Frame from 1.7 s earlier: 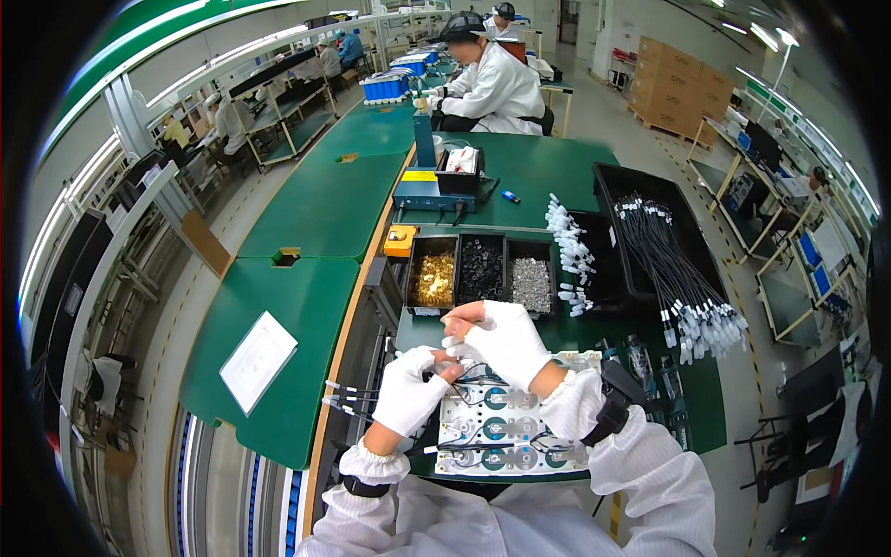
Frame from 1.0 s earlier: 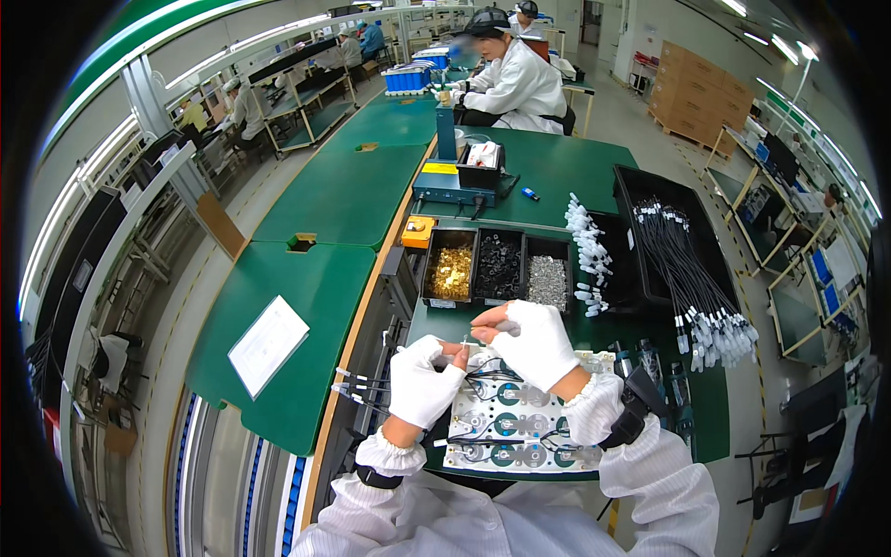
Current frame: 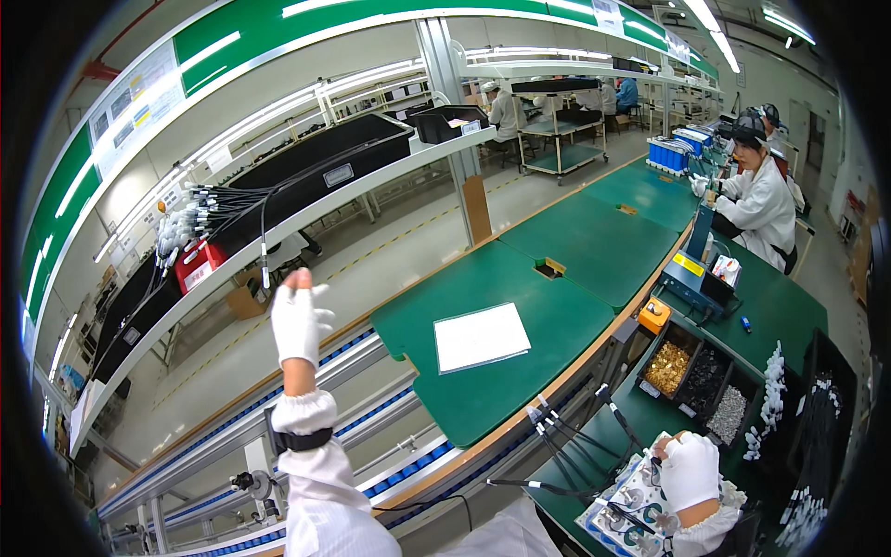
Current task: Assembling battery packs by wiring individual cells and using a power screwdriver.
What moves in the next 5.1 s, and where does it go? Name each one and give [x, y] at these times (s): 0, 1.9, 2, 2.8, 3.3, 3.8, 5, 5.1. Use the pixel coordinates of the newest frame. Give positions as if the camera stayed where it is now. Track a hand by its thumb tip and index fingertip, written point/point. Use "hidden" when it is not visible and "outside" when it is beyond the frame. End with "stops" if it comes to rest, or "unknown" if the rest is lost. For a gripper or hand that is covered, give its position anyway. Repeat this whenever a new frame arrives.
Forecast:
black cable with white connector: [626, 429] [636, 427] [637, 428] [635, 431] [633, 426] [626, 424] [645, 436] [646, 433]
left hand: [301, 269]/[302, 271] [630, 457]/[638, 440] [631, 457]/[638, 442] [626, 460]/[638, 441] [625, 456]/[635, 438] [625, 460]/[634, 447] [616, 491]/[650, 456] [619, 493]/[652, 457]
right hand: [666, 454]/[662, 455] [652, 453]/[654, 448] [652, 453]/[654, 447] [642, 455]/[648, 446] [641, 448]/[647, 447] [642, 450]/[648, 446] outside outside

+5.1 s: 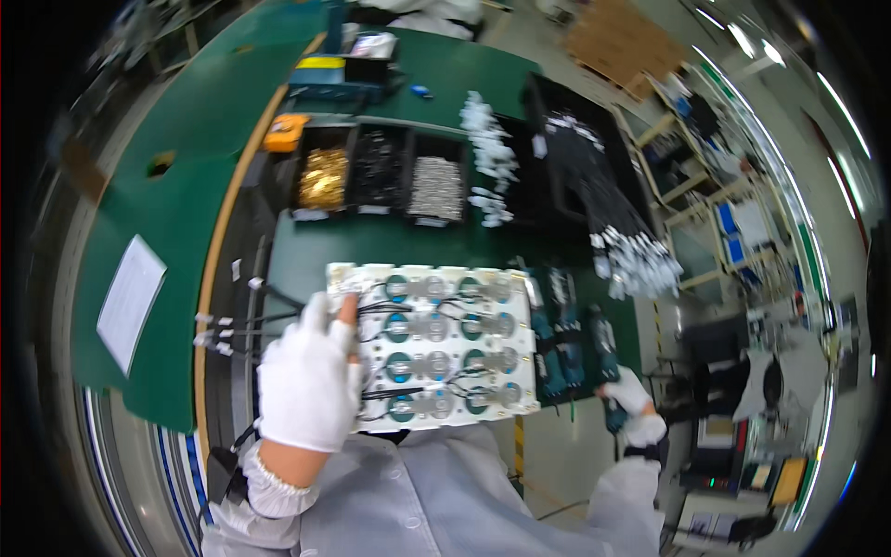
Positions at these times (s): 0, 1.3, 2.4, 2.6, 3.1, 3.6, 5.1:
teal and black power screwdriver: [607, 362] [448, 94] [477, 171] [478, 156] [536, 275] [494, 274] [716, 325]
black cable with white sleeve: hidden [222, 433] [222, 433] [222, 433] [275, 405] [271, 405] [238, 403]
left hand: [343, 364]/[346, 299] [364, 350]/[353, 300] [363, 373]/[355, 335] [342, 381]/[331, 351] [324, 398]/[329, 386] [322, 394]/[328, 384] [346, 395]/[335, 386]
right hand: [598, 389]/[602, 373] [302, 180]/[318, 141] [283, 276]/[304, 218] [303, 238]/[321, 152] [312, 390]/[346, 297] [264, 398]/[314, 316] [650, 363]/[680, 311]

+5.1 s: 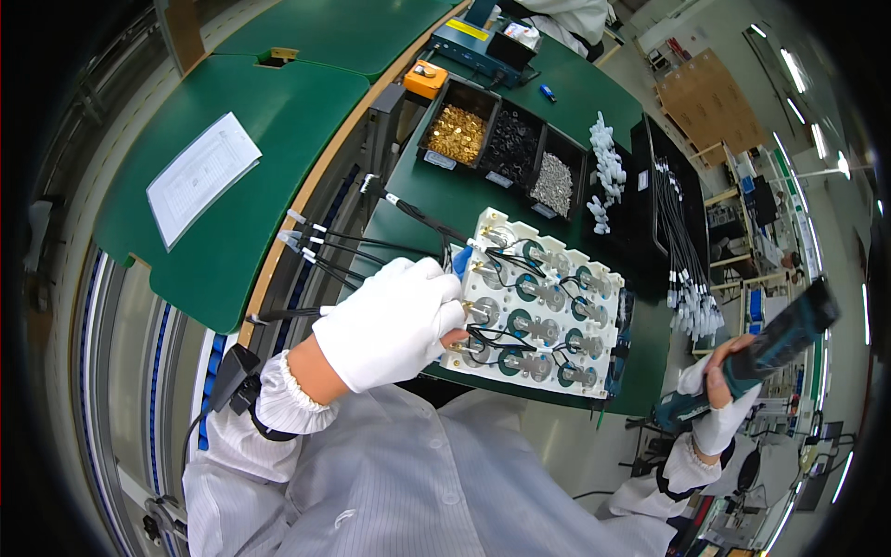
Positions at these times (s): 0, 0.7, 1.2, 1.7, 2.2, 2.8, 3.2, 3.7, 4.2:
teal and black power screwdriver: [752, 362] [633, 373] hidden hidden hidden hidden hidden hidden hidden
black cable with white sleeve: [334, 312] [428, 318] [408, 324] [388, 330] stops
left hand: [453, 335]/[451, 323] [415, 323]/[404, 316] [489, 161]/[493, 153] [479, 161]/[480, 159] [471, 159]/[474, 158] [476, 155]/[483, 155] [504, 160]/[505, 153] [516, 167]/[512, 163] [518, 178]/[511, 175]
right hand: [710, 370]/[735, 339] [627, 376]/[647, 360] [576, 209]/[571, 200] [538, 196]/[530, 188] [545, 183]/[536, 179] [543, 168]/[537, 162] [540, 163]/[537, 159] [543, 159]/[536, 157] [532, 168]/[525, 169]

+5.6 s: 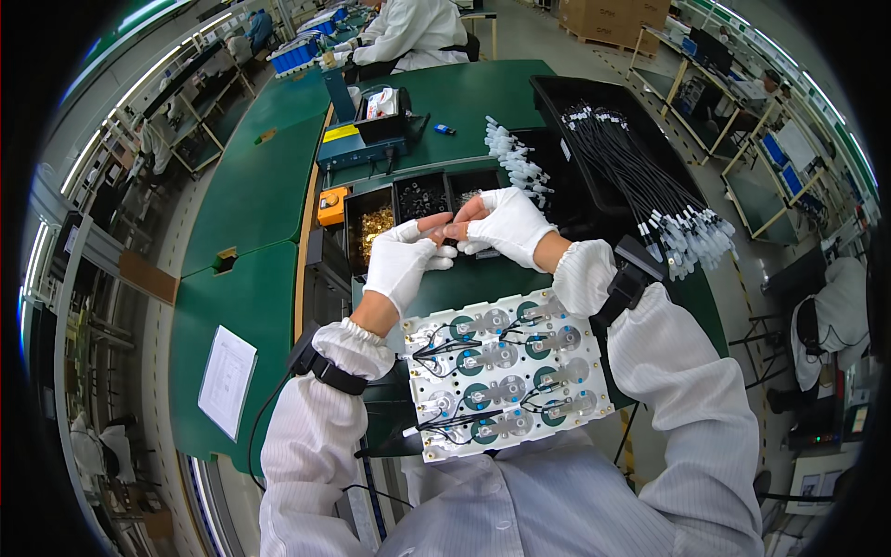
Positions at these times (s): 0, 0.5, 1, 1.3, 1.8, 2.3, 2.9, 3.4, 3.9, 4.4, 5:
small black plastic part with screw: [448, 231] [451, 234] [393, 288] [379, 301] [376, 324] [380, 329] [385, 335] [383, 337] [385, 342] [385, 342] [365, 283]
left hand: [441, 235]/[446, 218] [441, 237]/[445, 227] [390, 287]/[390, 282] [371, 300]/[373, 295] [367, 324]/[369, 320] [374, 330]/[377, 324] [380, 338]/[383, 334] [375, 340]/[380, 332] [377, 344]/[382, 335] [376, 345]/[381, 337] [359, 285]/[364, 277]
right hand: [446, 235]/[456, 230] [455, 254]/[460, 251] [499, 313]/[488, 300] [497, 276]/[492, 275] [508, 253]/[495, 247] [502, 263]/[483, 256] [506, 293]/[498, 253] [481, 300]/[482, 251] [491, 300]/[482, 248] [506, 304]/[471, 265] [501, 297]/[469, 277]

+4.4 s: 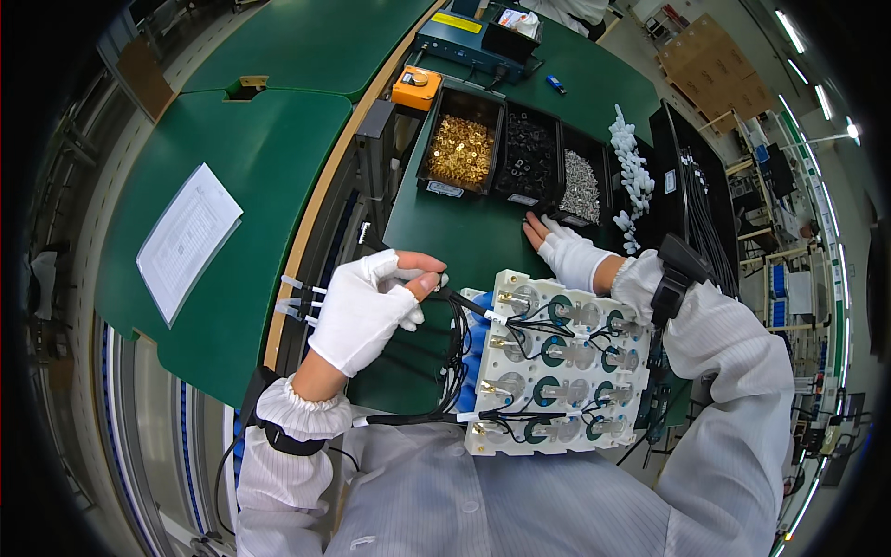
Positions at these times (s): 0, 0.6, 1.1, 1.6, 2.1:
black bin of gold terminals: [462, 145] [462, 145] [460, 132] [472, 129] [500, 136]
black bin of black plastic parts: [529, 157] [529, 157] [524, 154] [532, 156] [555, 152]
small black plastic part with screw: [443, 278] [451, 195] hidden hidden hidden
left hand: [434, 278]/[436, 269] [447, 194]/[448, 186] [475, 151]/[461, 146] [487, 166]/[475, 155] [447, 229]/[442, 222]
right hand: [537, 283]/[521, 226] [539, 275]/[516, 237] [539, 177]/[561, 188] [538, 190]/[550, 196] [540, 267]/[528, 263]

